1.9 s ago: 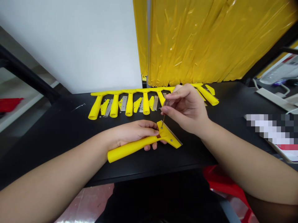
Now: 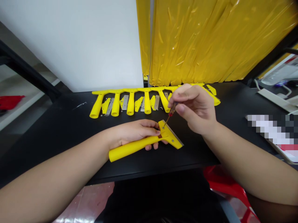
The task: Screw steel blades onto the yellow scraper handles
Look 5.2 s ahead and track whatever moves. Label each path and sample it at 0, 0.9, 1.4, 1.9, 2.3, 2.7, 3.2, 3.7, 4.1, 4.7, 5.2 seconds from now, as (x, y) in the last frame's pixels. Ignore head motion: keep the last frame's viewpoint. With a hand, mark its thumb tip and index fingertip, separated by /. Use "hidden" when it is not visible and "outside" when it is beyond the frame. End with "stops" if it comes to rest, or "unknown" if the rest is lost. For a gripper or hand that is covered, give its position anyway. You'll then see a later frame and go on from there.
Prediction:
yellow scraper with fitted blade: (147, 141) (147, 141) (141, 120) (137, 113) (137, 110) (137, 113) (137, 116) (137, 118) (137, 119) (137, 119) (137, 116)
small red-handled screwdriver: (171, 112) (174, 111) (171, 95) (171, 98) (171, 103) (171, 100) (172, 102) (170, 101) (170, 100) (169, 103) (169, 103)
left hand: (166, 134)/(166, 136) (165, 133)/(165, 133) (149, 104)/(140, 102) (144, 107)/(144, 101) (144, 108)/(146, 104) (144, 107)/(144, 101) (144, 108)/(145, 98) (145, 108)/(145, 99) (146, 107)/(143, 98) (146, 107)/(142, 98) (146, 110)/(143, 103)
right hand: (173, 112)/(176, 105) (174, 114)/(180, 108) (178, 98)/(181, 96) (172, 102)/(174, 100) (172, 98)/(174, 107) (173, 101)/(175, 103) (170, 107)/(176, 103) (171, 99)/(174, 108) (170, 104)/(176, 104) (168, 107)/(170, 105) (168, 107)/(171, 107)

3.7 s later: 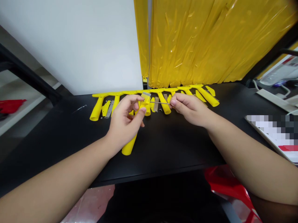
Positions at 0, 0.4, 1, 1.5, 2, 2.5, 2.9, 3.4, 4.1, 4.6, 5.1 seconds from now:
yellow scraper with fitted blade: hidden hidden hidden hidden hidden hidden (97, 100) (83, 97) (54, 102) hidden hidden
small red-handled screwdriver: (169, 103) (169, 102) (168, 105) (168, 105) (168, 105) (168, 105) (172, 99) (179, 88) (179, 90) stops
left hand: (145, 110)/(144, 101) (146, 110)/(142, 101) (145, 110)/(141, 101) (146, 112)/(143, 105) (146, 112)/(144, 104) (146, 110)/(142, 103) (120, 94)/(117, 89) (115, 89)/(116, 85) (76, 98)/(69, 92) unknown
right hand: (170, 101)/(173, 110) (169, 106)/(175, 106) (167, 109)/(169, 107) (168, 109)/(170, 109) (167, 107)/(171, 112) (167, 107)/(173, 111) (170, 101)/(174, 105) (179, 91)/(181, 95) (176, 93)/(181, 96) (175, 94)/(180, 97) (174, 95)/(180, 98)

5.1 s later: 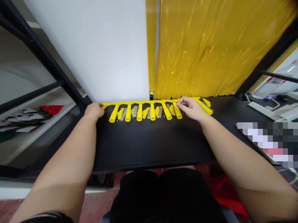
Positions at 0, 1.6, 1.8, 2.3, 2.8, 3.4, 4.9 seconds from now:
small red-handled screwdriver: (178, 102) (177, 102) (178, 102) (178, 103) (180, 99) (177, 109) (186, 122)
yellow scraper handle: (115, 112) (114, 113) (111, 112) (102, 94) (150, 117) (161, 128) (161, 136)
right hand: (174, 104)/(179, 107) (174, 105)/(179, 107) (174, 105)/(179, 107) (174, 105)/(179, 107) (177, 102)/(179, 103) (171, 119)/(176, 112) (190, 125)/(188, 124)

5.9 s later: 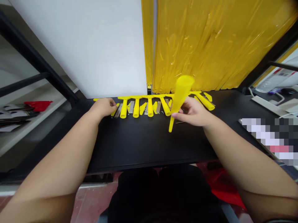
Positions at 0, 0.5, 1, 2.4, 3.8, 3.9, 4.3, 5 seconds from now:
yellow scraper handle: (179, 102) (189, 98) (189, 99) (188, 97) (192, 92) (195, 89) (180, 93) (150, 104)
steel scraper blade: (118, 111) (117, 111) (117, 111) hidden (163, 130) (158, 130) stops
yellow blade clamp plate: (115, 110) (117, 107) (116, 106) hidden (164, 127) (158, 125) stops
left hand: (116, 109)/(115, 107) (119, 111)/(117, 110) (119, 112)/(116, 112) (121, 106)/(120, 103) (160, 125)/(166, 125) (157, 119)/(161, 120) (152, 111)/(156, 113) (153, 110)/(155, 107)
right hand: (171, 117)/(174, 112) (174, 108)/(177, 102) (173, 109)/(177, 103) (174, 105)/(178, 100) (179, 97)/(183, 94) (186, 89)/(186, 91) (174, 103)/(171, 95) (164, 131)/(164, 130)

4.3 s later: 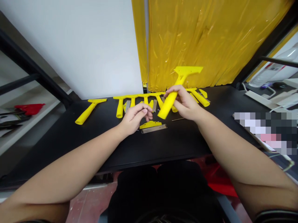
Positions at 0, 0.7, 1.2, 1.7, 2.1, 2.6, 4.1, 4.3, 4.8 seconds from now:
yellow scraper handle: (175, 90) (145, 103) (148, 108) (149, 109) (150, 109) (146, 107) (138, 99) (138, 99) (142, 100)
steel scraper blade: (154, 129) (153, 129) (157, 128) (160, 128) (160, 128) (155, 127) (162, 108) (163, 108) (163, 105)
left hand: (148, 110)/(151, 112) (148, 109)/(151, 106) (149, 110)/(153, 113) (149, 110)/(153, 113) (150, 111)/(153, 114) (148, 108)/(152, 111) (152, 115)/(142, 109) (153, 115)/(143, 109) (155, 117)/(145, 111)
right hand: (168, 101)/(166, 93) (161, 129)/(160, 128) (167, 128)/(163, 128) (168, 128)/(169, 124) (168, 128)/(165, 127) (163, 126)/(164, 126) (163, 112)/(166, 102) (159, 116)/(162, 110) (165, 101)/(162, 103)

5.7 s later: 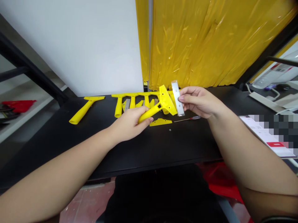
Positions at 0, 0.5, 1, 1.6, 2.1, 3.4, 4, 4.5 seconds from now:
yellow scraper handle: (153, 111) (153, 113) (153, 114) (154, 115) (152, 114) (144, 114) (144, 114) (141, 113)
steel scraper blade: (178, 98) (172, 104) (171, 106) (172, 107) (170, 106) (157, 105) (156, 106) (153, 104)
yellow blade clamp plate: (161, 122) (161, 122) (161, 122) (161, 122) (161, 122) (159, 123) (162, 125) (167, 118)
left hand: (152, 120)/(146, 121) (151, 122)/(147, 121) (151, 121)/(149, 119) (151, 121)/(150, 118) (150, 121)/(152, 113) (146, 116)/(154, 104) (146, 117)/(153, 106) (146, 113)/(151, 102)
right hand: (177, 100)/(178, 97) (171, 106)/(173, 102) (165, 112)/(169, 109) (166, 113)/(170, 111) (163, 110)/(172, 109) (164, 124)/(164, 122) (167, 126)/(164, 125) (169, 118)/(168, 119)

